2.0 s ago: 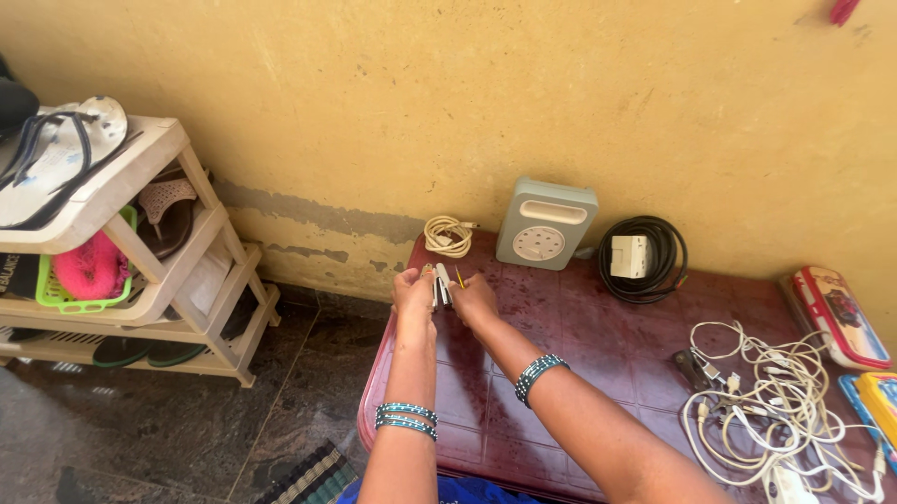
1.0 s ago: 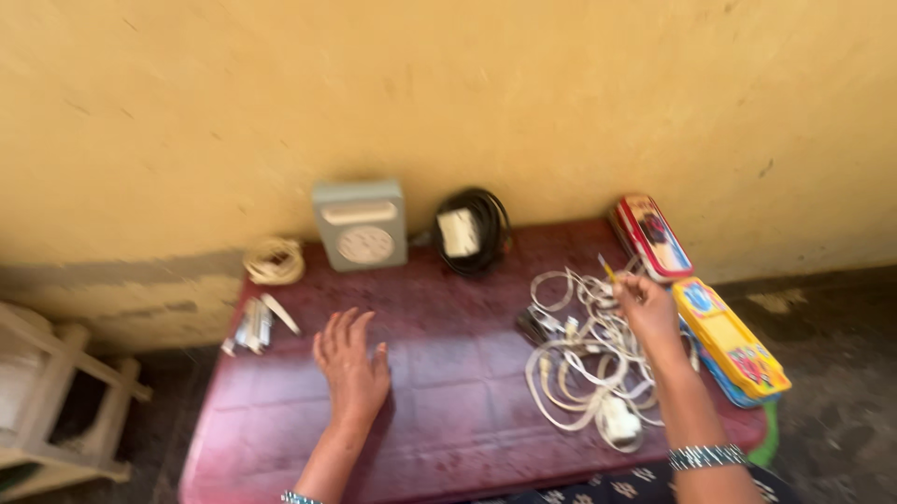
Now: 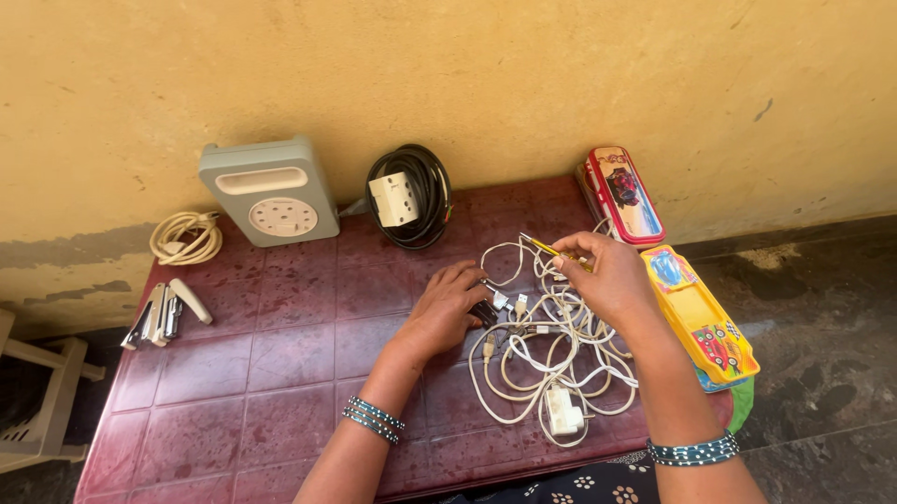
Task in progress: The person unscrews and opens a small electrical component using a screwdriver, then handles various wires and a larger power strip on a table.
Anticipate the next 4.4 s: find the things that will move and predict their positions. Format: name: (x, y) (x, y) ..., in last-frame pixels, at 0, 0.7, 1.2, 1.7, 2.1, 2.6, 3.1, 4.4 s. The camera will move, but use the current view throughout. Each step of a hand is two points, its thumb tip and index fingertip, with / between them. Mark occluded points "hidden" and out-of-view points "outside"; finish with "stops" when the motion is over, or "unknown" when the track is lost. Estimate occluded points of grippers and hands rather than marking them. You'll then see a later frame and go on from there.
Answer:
yellow tester screwdriver: (549, 251) (546, 248) (544, 259) (534, 260) (506, 256) (509, 276) (494, 244) (491, 239)
small dark electrical component: (482, 311) (465, 252) (463, 265) (471, 268) (458, 270) (470, 292) (498, 220) (484, 259)
left hand: (475, 324)/(489, 296) (444, 233)/(479, 227) (451, 239)/(488, 235) (456, 238)/(500, 230) (444, 241)/(487, 253) (459, 243)/(502, 257) (397, 230)/(439, 214) (472, 249)/(487, 235)
right hand: (556, 261)/(559, 249) (550, 265)/(545, 239) (550, 272)/(540, 248) (533, 268)/(528, 248) (528, 280)/(519, 259) (525, 247)/(510, 272) (518, 255)/(504, 278) (513, 250)/(500, 270)

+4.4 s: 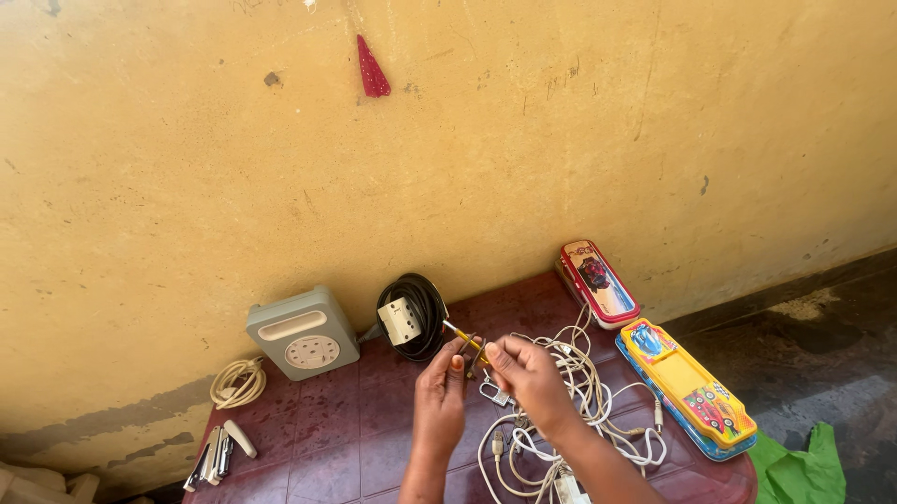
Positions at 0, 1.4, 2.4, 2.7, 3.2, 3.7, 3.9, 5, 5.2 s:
yellow tester screwdriver: (469, 342) (477, 367) (468, 354) (482, 362) (468, 372) (479, 366) (482, 362) (497, 352) (483, 353)
small dark electrical component: (471, 358) (411, 367) (443, 339) (445, 342) (371, 355) (417, 346) (439, 351) (492, 363) (466, 376)
left hand: (456, 352)/(470, 337) (392, 354)/(414, 352) (421, 351)/(433, 324) (444, 353)/(441, 326) (370, 359)/(378, 347) (421, 356)/(412, 335) (445, 362)/(439, 337) (487, 375)/(479, 343) (467, 366)/(461, 338)
right hand: (488, 348)/(483, 366) (479, 379)/(477, 359) (483, 363)/(474, 357) (481, 369)/(477, 358) (474, 388)/(468, 371) (480, 381)/(477, 356) (483, 376)/(481, 352) (517, 337)/(507, 346) (508, 342)/(495, 360)

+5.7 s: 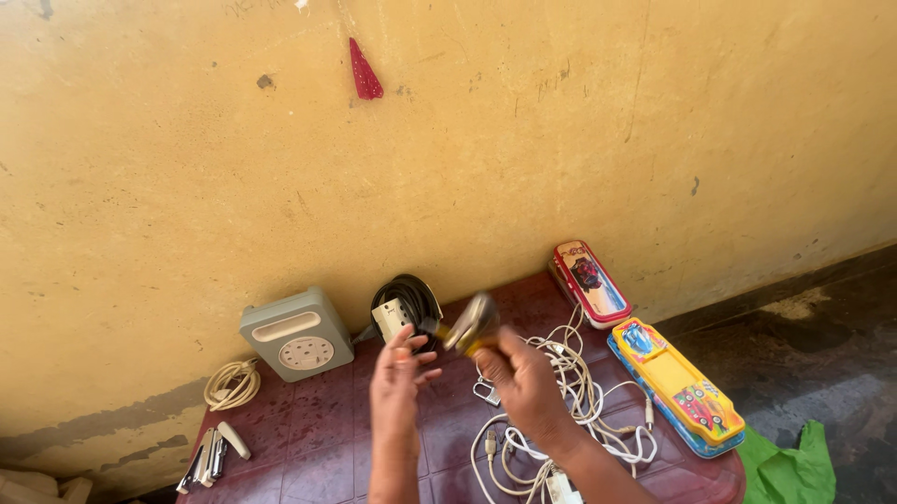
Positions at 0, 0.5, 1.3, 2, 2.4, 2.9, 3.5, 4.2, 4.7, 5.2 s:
yellow tester screwdriver: (451, 337) (458, 352) (497, 333) (445, 371) (447, 373) (454, 444) (442, 385) (434, 395) (427, 395) (423, 397)
small dark electrical component: (474, 322) (458, 371) (363, 370) (406, 368) (428, 363) (356, 374) (390, 371) (383, 376) stops
left hand: (413, 349)/(412, 326) (441, 356)/(460, 343) (337, 368)/(362, 359) (384, 353)/(416, 357) (411, 350)/(437, 359) (345, 360)/(365, 359) (380, 352)/(393, 356) (357, 356)/(394, 357) (359, 358)/(392, 368) (354, 359)/(396, 369)
right hand: (479, 354)/(482, 355) (474, 358)/(482, 349) (504, 335)/(511, 337) (464, 385)/(452, 362) (458, 387)/(454, 366) (461, 437)/(460, 432) (449, 404)/(434, 373) (440, 413)/(428, 381) (443, 417)/(425, 384) (442, 424)/(428, 388)

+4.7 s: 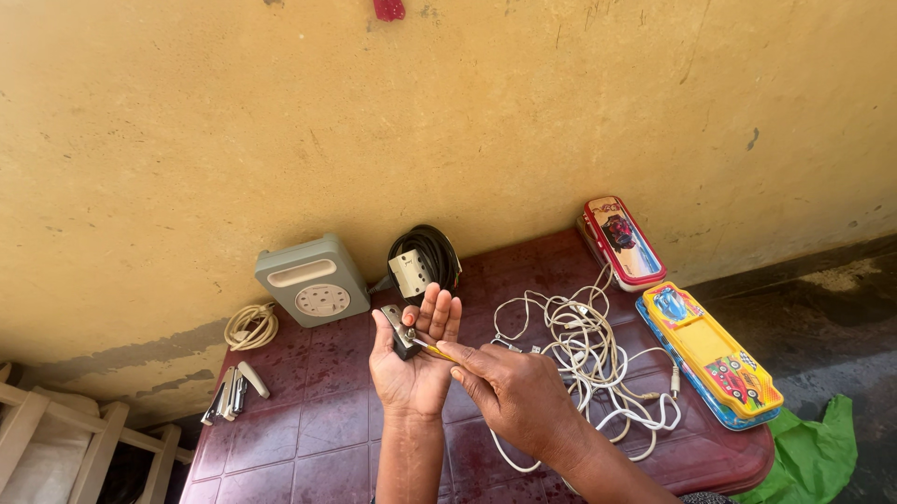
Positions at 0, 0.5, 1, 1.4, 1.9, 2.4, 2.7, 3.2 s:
yellow tester screwdriver: (440, 353) (436, 355) (445, 359) (434, 361) (443, 360) (438, 357) (437, 365) (500, 331)
small dark electrical component: (399, 332) (397, 331) (401, 339) (394, 337) (387, 333) (393, 334) (456, 334) (455, 346)
left hand: (373, 311)/(406, 322) (367, 311)/(409, 324) (393, 325)/(424, 327) (360, 326)/(403, 322) (354, 318)/(402, 297) (365, 311)/(421, 296) (422, 309)/(445, 293) (442, 315)/(459, 297)
right hand: (456, 377)/(439, 342) (454, 384)/(441, 346) (455, 377)/(445, 352) (448, 373)/(431, 354) (451, 380)/(437, 346) (453, 383)/(441, 348) (453, 390)/(435, 358) (476, 349)/(487, 343)

